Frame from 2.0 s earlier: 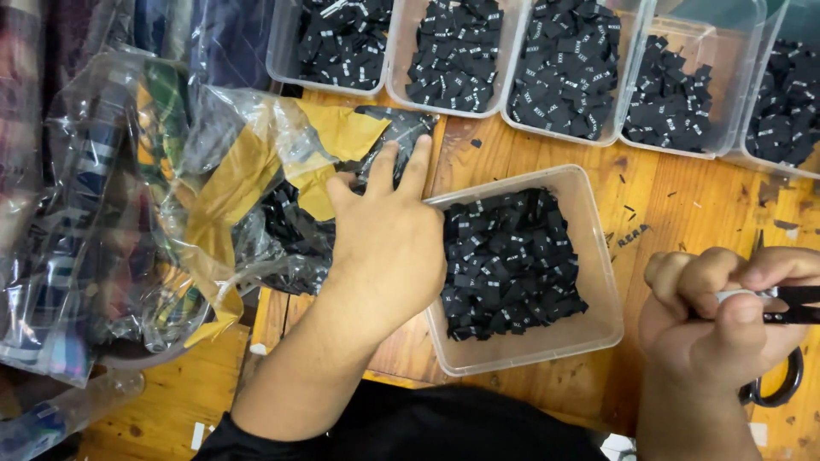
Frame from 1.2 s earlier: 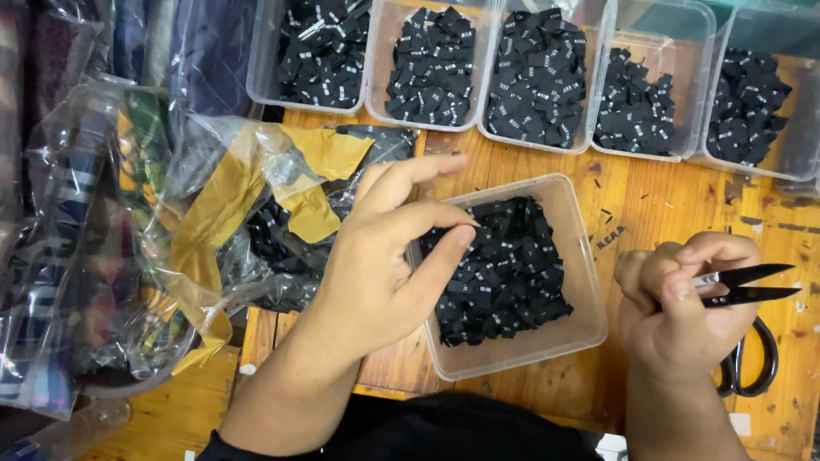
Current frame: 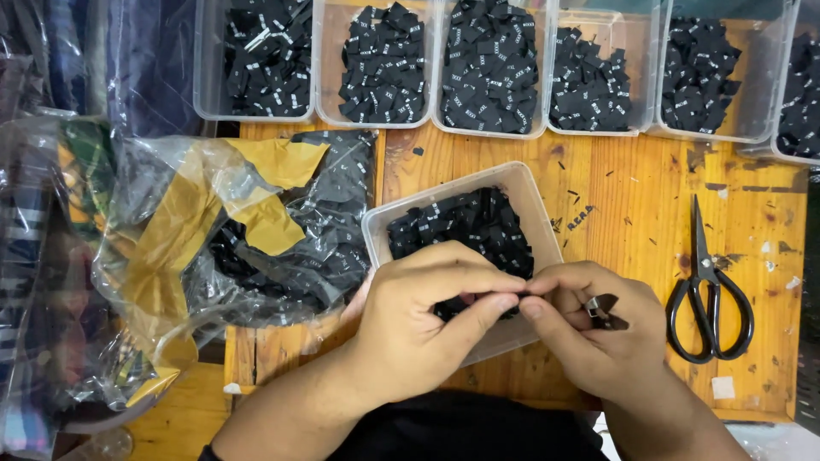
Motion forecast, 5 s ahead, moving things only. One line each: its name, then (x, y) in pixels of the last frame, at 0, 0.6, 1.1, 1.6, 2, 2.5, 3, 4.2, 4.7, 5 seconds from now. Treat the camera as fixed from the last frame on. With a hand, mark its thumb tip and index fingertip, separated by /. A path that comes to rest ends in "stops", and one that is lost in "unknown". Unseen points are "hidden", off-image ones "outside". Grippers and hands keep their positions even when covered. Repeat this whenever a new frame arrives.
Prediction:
black thread snips: (602, 311) (551, 301) (539, 304) stops
small black fabric size label: (519, 296) (464, 268) (493, 280) (495, 289) stops
left hand: (511, 295)/(524, 284) (477, 280)/(467, 259) (488, 286)/(491, 275) (490, 294)/(495, 281) (494, 296)/(497, 280) (496, 299)/(499, 283) (498, 299)/(500, 286) (493, 293)/(496, 277) (497, 298)/(497, 283) (499, 297)/(498, 284)
right hand: (528, 301)/(532, 287) (555, 322)/(520, 284) (530, 324)/(513, 293) (522, 324)/(509, 294) (521, 324)/(509, 299) (521, 324)/(510, 299) (525, 320)/(510, 299) stops

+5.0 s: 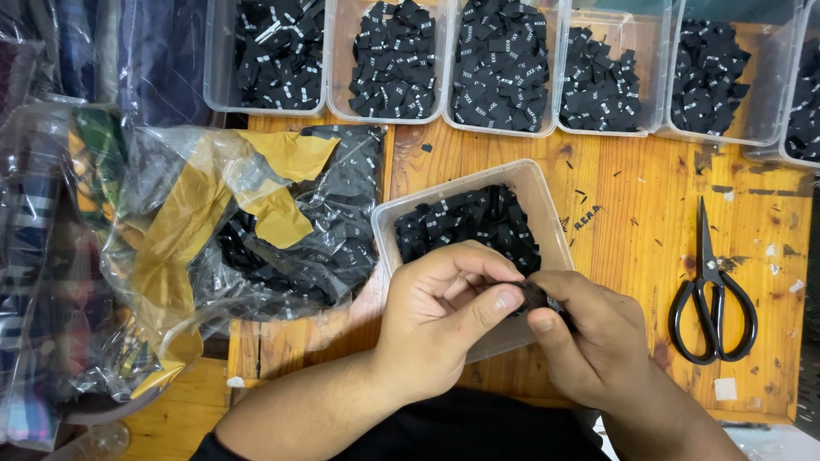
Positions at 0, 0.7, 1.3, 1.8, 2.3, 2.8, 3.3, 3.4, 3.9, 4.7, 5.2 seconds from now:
black thread snips: (551, 302) (663, 272) (594, 298) (590, 293) (580, 296) (593, 292) (576, 283) (559, 283) (546, 298) (546, 304) (546, 305)
small black fabric size label: (516, 286) (510, 290) (532, 303) (530, 288) (532, 297) (533, 288) (511, 266) (508, 266) (510, 280) (509, 288) (509, 289)
left hand: (514, 293)/(514, 280) (523, 295)/(520, 285) (542, 321)/(528, 285) (529, 299)/(520, 290) (523, 307)/(519, 309) (531, 303)/(535, 280) (506, 277)/(513, 255) (506, 276)/(513, 257) (509, 289)/(514, 280) (510, 295)/(514, 292) (511, 298)/(514, 296)
right hand: (538, 315)/(524, 292) (633, 270)/(607, 254) (554, 298)/(547, 299) (551, 298)/(542, 295) (532, 304)/(534, 288) (547, 291)/(545, 287) (587, 292)/(538, 267) (558, 299)/(529, 266) (535, 312)/(517, 277) (533, 317)/(514, 287) (533, 319)/(514, 290)

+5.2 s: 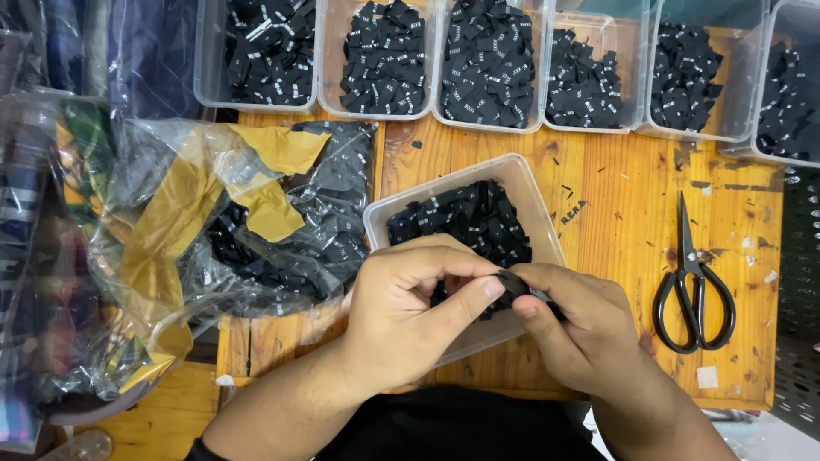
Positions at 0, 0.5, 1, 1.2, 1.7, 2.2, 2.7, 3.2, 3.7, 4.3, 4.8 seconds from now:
black thread snips: (533, 292) (533, 294) (537, 286) (535, 289) (533, 290) (535, 289) (534, 291) (534, 289) (539, 290) (574, 273) (582, 275)
small black fabric size label: (497, 274) (498, 276) (497, 271) (497, 271) (497, 272) (499, 272) (500, 274) (499, 275) (503, 274) (495, 258) (316, 87)
left hand: (499, 283)/(502, 281) (501, 282)/(504, 280) (496, 277)/(502, 271) (498, 277)/(504, 271) (498, 280)/(506, 271) (499, 280)/(506, 275) (500, 282)/(506, 276) (500, 283)/(505, 276) (499, 278)/(508, 268) (479, 265)/(485, 259) (347, 162)/(332, 100)
right hand: (521, 305)/(502, 279) (522, 300)/(503, 281) (529, 297)/(508, 272) (526, 300)/(508, 275) (523, 302)/(505, 275) (526, 299)/(507, 272) (523, 298)/(506, 276) (525, 299)/(507, 274) (527, 299)/(510, 275) (577, 292)/(542, 256) (580, 294)/(550, 252)

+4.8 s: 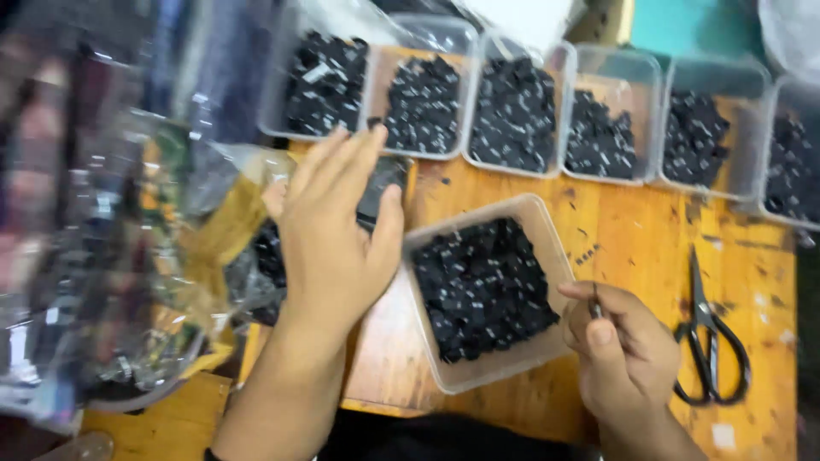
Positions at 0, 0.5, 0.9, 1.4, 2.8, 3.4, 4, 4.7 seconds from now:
black thread snips: (596, 307) (602, 312) (649, 289) (650, 239) (613, 250) (601, 262) (605, 260) (553, 289)
left hand: (393, 187)/(387, 134) (381, 175)/(335, 95) (457, 235)/(477, 232) (445, 291)/(458, 307) (481, 283)/(499, 284) (434, 286)/(444, 283) (434, 279)/(457, 278) (493, 287)/(492, 282)
right hand: (594, 324)/(567, 284) (600, 331)/(575, 289) (645, 303)/(625, 260) (628, 241)/(627, 227) (589, 257)/(589, 234) (575, 265)/(573, 246) (578, 263)/(574, 246) (516, 292)/(511, 278)

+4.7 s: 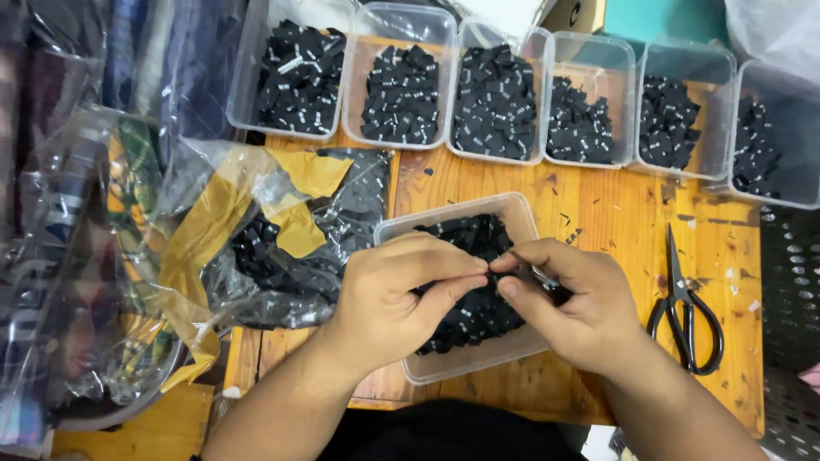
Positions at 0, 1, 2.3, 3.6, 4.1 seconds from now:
black thread snips: (541, 278) (535, 288) (529, 278) (522, 292) (522, 291)
left hand: (484, 279)/(482, 274) (488, 290)/(486, 253) (474, 272)/(477, 262) (483, 277)/(485, 273) (482, 277)/(487, 274)
right hand: (505, 283)/(500, 269) (502, 294)/(509, 294) (528, 289)/(503, 277) (508, 302)/(493, 290) (512, 293)/(495, 289)

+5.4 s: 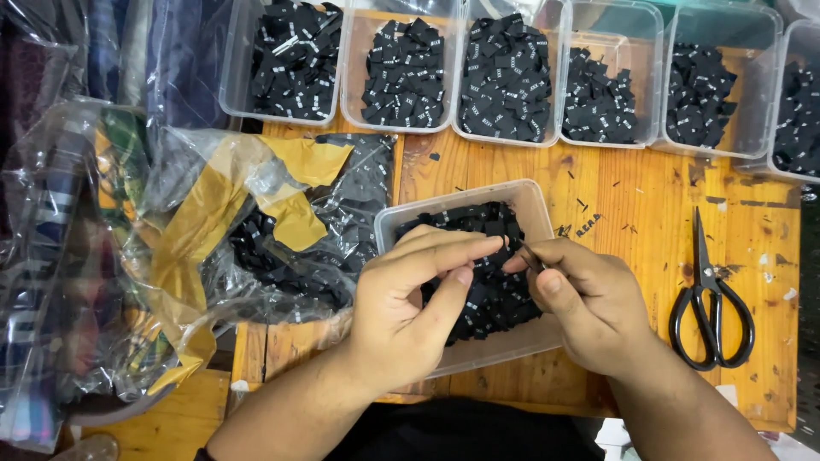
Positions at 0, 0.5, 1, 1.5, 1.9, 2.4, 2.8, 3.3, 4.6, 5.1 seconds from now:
black thread snips: (533, 261) (534, 261) (534, 261) (535, 262) (527, 264) (604, 252) (600, 245) (599, 241) (595, 248) (582, 241)
small black fabric size label: (497, 251) (495, 245) (495, 253) (394, 179) hidden hidden hidden hidden hidden hidden
left hand: (468, 262)/(496, 245) (477, 268)/(495, 254) (487, 277)/(495, 266) (402, 199)/(404, 181) (326, 144)/(300, 85) (456, 248)/(479, 243) (453, 290)/(456, 309) (489, 289)/(483, 295) (317, 126)/(281, 68) (474, 302)/(468, 310)
right hand: (546, 275)/(511, 268) (545, 275)/(512, 267) (544, 276)/(514, 268) (542, 273)/(511, 266) (535, 279)/(506, 268) (617, 260)/(565, 238) (618, 243)/(570, 234) (613, 244)/(567, 235) (609, 250)/(565, 236) (595, 245)/(556, 233)

